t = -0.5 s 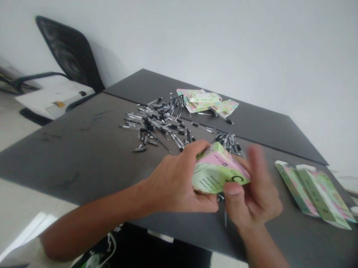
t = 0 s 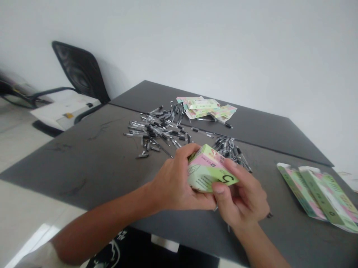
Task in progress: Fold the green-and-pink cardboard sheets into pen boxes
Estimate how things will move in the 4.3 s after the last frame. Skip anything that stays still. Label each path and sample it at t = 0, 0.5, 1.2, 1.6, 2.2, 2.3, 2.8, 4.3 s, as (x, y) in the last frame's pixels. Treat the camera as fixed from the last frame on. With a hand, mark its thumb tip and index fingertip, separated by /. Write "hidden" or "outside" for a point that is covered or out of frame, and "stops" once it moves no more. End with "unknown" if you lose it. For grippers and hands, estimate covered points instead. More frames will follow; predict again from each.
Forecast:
green-and-pink cardboard pen box: (207, 170) (177, 148) (343, 138) outside (340, 199) (341, 203) (351, 197) (351, 197)
green-and-pink cardboard pen box: (225, 113) (225, 113) (225, 113) (225, 113) (225, 113) (225, 113) (225, 113) (243, 91)
left hand: (219, 195)/(197, 146) (178, 116)/(179, 132) (193, 139)/(218, 161) (192, 153)/(211, 172) (197, 172)/(205, 177) (198, 172)/(204, 178) (221, 208)/(210, 211) unknown
right hand: (211, 185)/(236, 160) (183, 184)/(194, 147) (318, 153)/(324, 133) outside (342, 190)/(346, 191) (348, 191)/(352, 194) (311, 154)/(323, 143) (233, 97)/(233, 100)

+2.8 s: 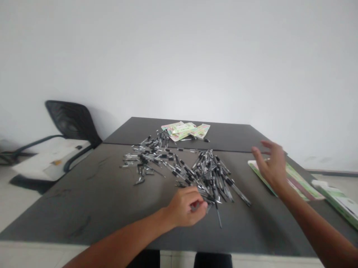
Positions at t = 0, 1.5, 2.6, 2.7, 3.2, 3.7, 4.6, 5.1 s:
green-and-pink cardboard pen box: (201, 131) (207, 115) (189, 170) (191, 168) (193, 172) (190, 172) (187, 175) (189, 178)
right hand: (253, 149)/(259, 141) (201, 120)/(203, 121) (201, 162)/(194, 162) (200, 165)/(193, 164) (190, 177)/(179, 179) (189, 184)/(192, 149) (191, 180)/(200, 153) (197, 174)/(206, 159)

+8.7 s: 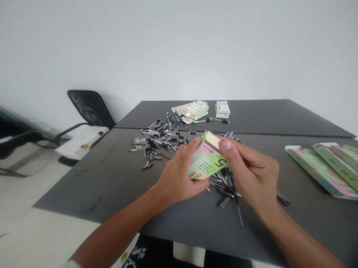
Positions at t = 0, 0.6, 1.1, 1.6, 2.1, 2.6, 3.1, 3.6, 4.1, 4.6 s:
green-and-pink cardboard pen box: (206, 159) (198, 171) (199, 169) (203, 170) (203, 176) (203, 178) (206, 183) (192, 174) (191, 181) (189, 188)
left hand: (202, 174)/(197, 139) (216, 183)/(191, 144) (211, 178)/(189, 147) (209, 178)/(196, 156) (216, 198)/(197, 157) (215, 177)/(189, 152) (217, 211)/(213, 174) (214, 209)/(209, 186) (209, 212)/(208, 197) (207, 207)/(207, 200)
right hand: (221, 149)/(215, 137) (211, 156)/(200, 151) (215, 149)/(204, 145) (218, 148)/(205, 147) (218, 153)/(206, 151) (221, 154)/(209, 152) (228, 157)/(215, 154) (217, 181)/(216, 148) (198, 179)/(205, 157) (199, 176)/(198, 164)

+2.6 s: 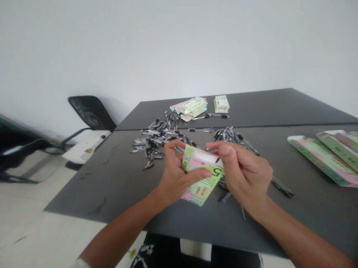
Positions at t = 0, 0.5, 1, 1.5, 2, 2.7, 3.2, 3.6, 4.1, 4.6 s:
green-and-pink cardboard pen box: (200, 175) (204, 179) (189, 171) (189, 178) (186, 185) (189, 179) (191, 167) (194, 161) (189, 158) (190, 161)
left hand: (213, 173)/(187, 150) (215, 206)/(211, 170) (212, 204)/(207, 182) (207, 208)/(206, 192) (203, 203)/(205, 196) (197, 171)/(198, 166) (190, 158)/(172, 144) (196, 161)/(176, 135) (216, 182)/(179, 145) (216, 191)/(181, 140)
right hand: (217, 150)/(205, 148) (223, 152)/(210, 150) (212, 177)/(210, 144) (195, 176)/(199, 153) (196, 173)/(193, 161) (201, 161)/(196, 150) (207, 157)/(206, 147) (209, 158)/(206, 149) (205, 165)/(197, 159) (195, 179)/(198, 163)

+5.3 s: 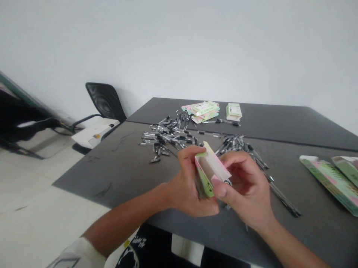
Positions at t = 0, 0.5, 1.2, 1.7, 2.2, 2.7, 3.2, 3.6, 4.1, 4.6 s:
green-and-pink cardboard pen box: (210, 173) (212, 175) (205, 167) (208, 163) (204, 163) (209, 164) (211, 169) (211, 170) (209, 169) (206, 167)
left hand: (216, 197)/(208, 157) (213, 192)/(206, 164) (215, 182)/(205, 153) (209, 175)/(206, 157) (207, 175)/(202, 156) (213, 180)/(203, 145) (217, 185)/(208, 150) (216, 186)/(210, 151) (206, 177)/(216, 152) (207, 177)/(209, 147)
right hand: (212, 183)/(222, 175) (212, 174)/(219, 174) (213, 173)/(208, 158) (220, 157)/(211, 147) (214, 163)/(207, 150) (204, 169)/(208, 149) (206, 170)/(205, 145) (210, 167)/(205, 148) (213, 157)/(208, 146) (212, 168)/(203, 152)

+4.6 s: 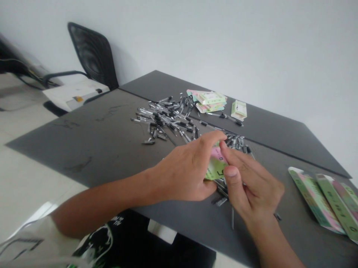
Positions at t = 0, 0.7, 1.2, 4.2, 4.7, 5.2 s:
green-and-pink cardboard pen box: (215, 164) (214, 156) (214, 156) (226, 203) (284, 144) outside
left hand: (210, 173)/(228, 142) (221, 171)/(216, 130) (223, 174)/(215, 136) unknown
right hand: (222, 166)/(220, 146) (221, 166)/(227, 142) (223, 168)/(224, 151) (219, 189)/(225, 150) (258, 179)/(258, 137) outside

